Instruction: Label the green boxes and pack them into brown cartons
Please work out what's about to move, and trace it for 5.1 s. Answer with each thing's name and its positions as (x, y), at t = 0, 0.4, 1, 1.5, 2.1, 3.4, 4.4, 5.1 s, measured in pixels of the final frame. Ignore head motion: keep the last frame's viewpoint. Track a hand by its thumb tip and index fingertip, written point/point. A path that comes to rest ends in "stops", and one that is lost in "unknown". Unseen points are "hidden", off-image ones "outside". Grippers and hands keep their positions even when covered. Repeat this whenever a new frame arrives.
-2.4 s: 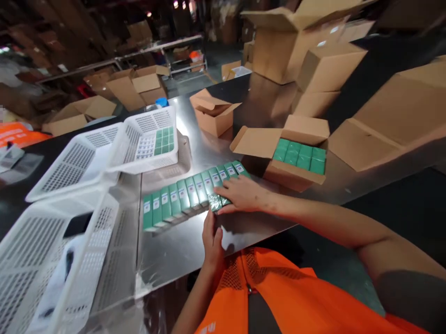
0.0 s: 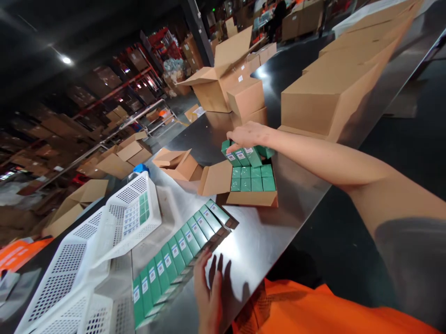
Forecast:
small brown carton: (252, 183) (252, 183) (252, 183) (252, 183) (252, 183) (252, 183) (254, 183) (264, 190)
bunch of green boxes: (245, 155) (245, 154) (255, 153) (261, 152) (254, 160) (258, 163) (267, 161) (273, 171)
single green box: hidden hidden hidden hidden (237, 134) (218, 152) (244, 150) (258, 163)
left hand: (215, 262)/(209, 249) (236, 166)/(218, 140) (255, 160)/(246, 141) (271, 153)/(257, 135) (246, 139)/(234, 131) (227, 159)/(215, 148) (244, 160)/(244, 137) (244, 193)/(238, 188)
right hand: (226, 151)/(231, 138) (228, 152)/(229, 139) (239, 149)/(229, 136) (230, 130)/(230, 114) (268, 150)/(266, 147) (225, 148)/(239, 157) (270, 171)/(261, 154) (279, 174)/(268, 172)

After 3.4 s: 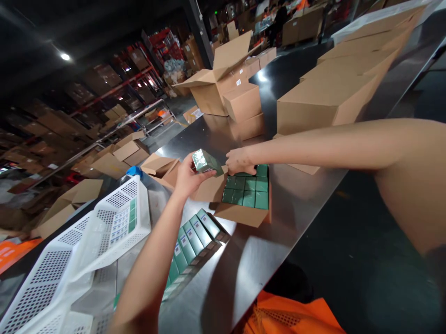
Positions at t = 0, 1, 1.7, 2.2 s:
small brown carton: (245, 194) (246, 194) (257, 202) (260, 211)
bunch of green boxes: (251, 173) (259, 172) (266, 183) hidden
single green box: (207, 162) (236, 159) (250, 174) hidden
left hand: (217, 171)/(205, 157) (236, 170)/(237, 145) (235, 207)/(230, 199) (241, 219)/(224, 200)
right hand: (217, 155)/(232, 165) (263, 184)/(254, 165) (273, 186)/(261, 183) (269, 204)/(273, 164)

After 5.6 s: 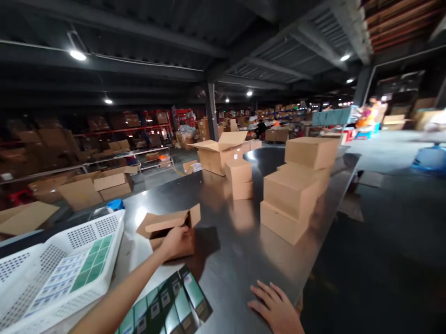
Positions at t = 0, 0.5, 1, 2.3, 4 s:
small brown carton: (171, 236) (225, 259) (227, 272) (211, 277) (211, 277)
left hand: (193, 231)/(189, 233) (252, 241)/(246, 243) (244, 223)/(236, 230) outside unknown
right hand: outside/(246, 306) outside/(257, 301) outside/(267, 310) outside (218, 293)/(221, 262)

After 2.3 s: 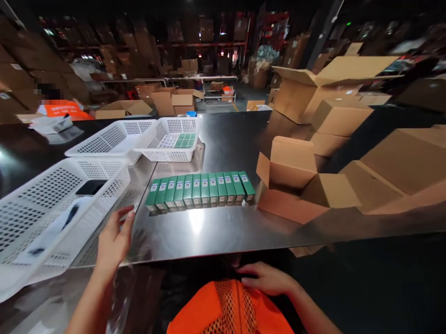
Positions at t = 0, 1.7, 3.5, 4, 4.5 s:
bunch of four green boxes: (236, 186) (236, 186) (301, 178) (298, 179) (302, 178)
right hand: (247, 271)/(239, 263) (288, 194)/(299, 178) (291, 153)/(303, 154) (284, 173)/(298, 175) (291, 194)/(298, 167)

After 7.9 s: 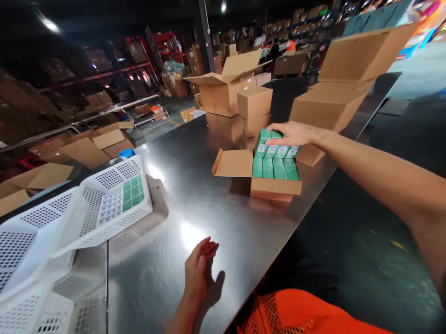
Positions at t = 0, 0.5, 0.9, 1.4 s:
small brown carton: (275, 174) (281, 171) (268, 200) (246, 208)
bunch of four green boxes: (275, 173) (275, 173) (259, 203) (237, 225)
bunch of four green boxes: (274, 163) (275, 162) (255, 192) (237, 210)
bunch of four green boxes: (277, 146) (279, 152) (263, 179) (244, 196)
left hand: (201, 254)/(209, 240) (209, 249)/(210, 240) (218, 237)/(213, 229) (201, 220)/(213, 207)
right hand: (263, 145)/(263, 134) (312, 138)/(280, 139) (301, 184)/(271, 182) (253, 197)/(255, 179)

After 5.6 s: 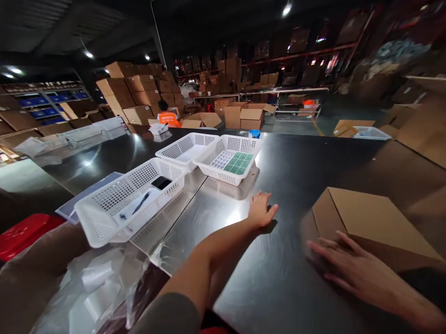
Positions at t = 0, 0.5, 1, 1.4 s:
small brown carton: (366, 232) (366, 232) (339, 230) (317, 228)
right hand: (325, 263)/(313, 248) (370, 270)/(379, 279) unknown

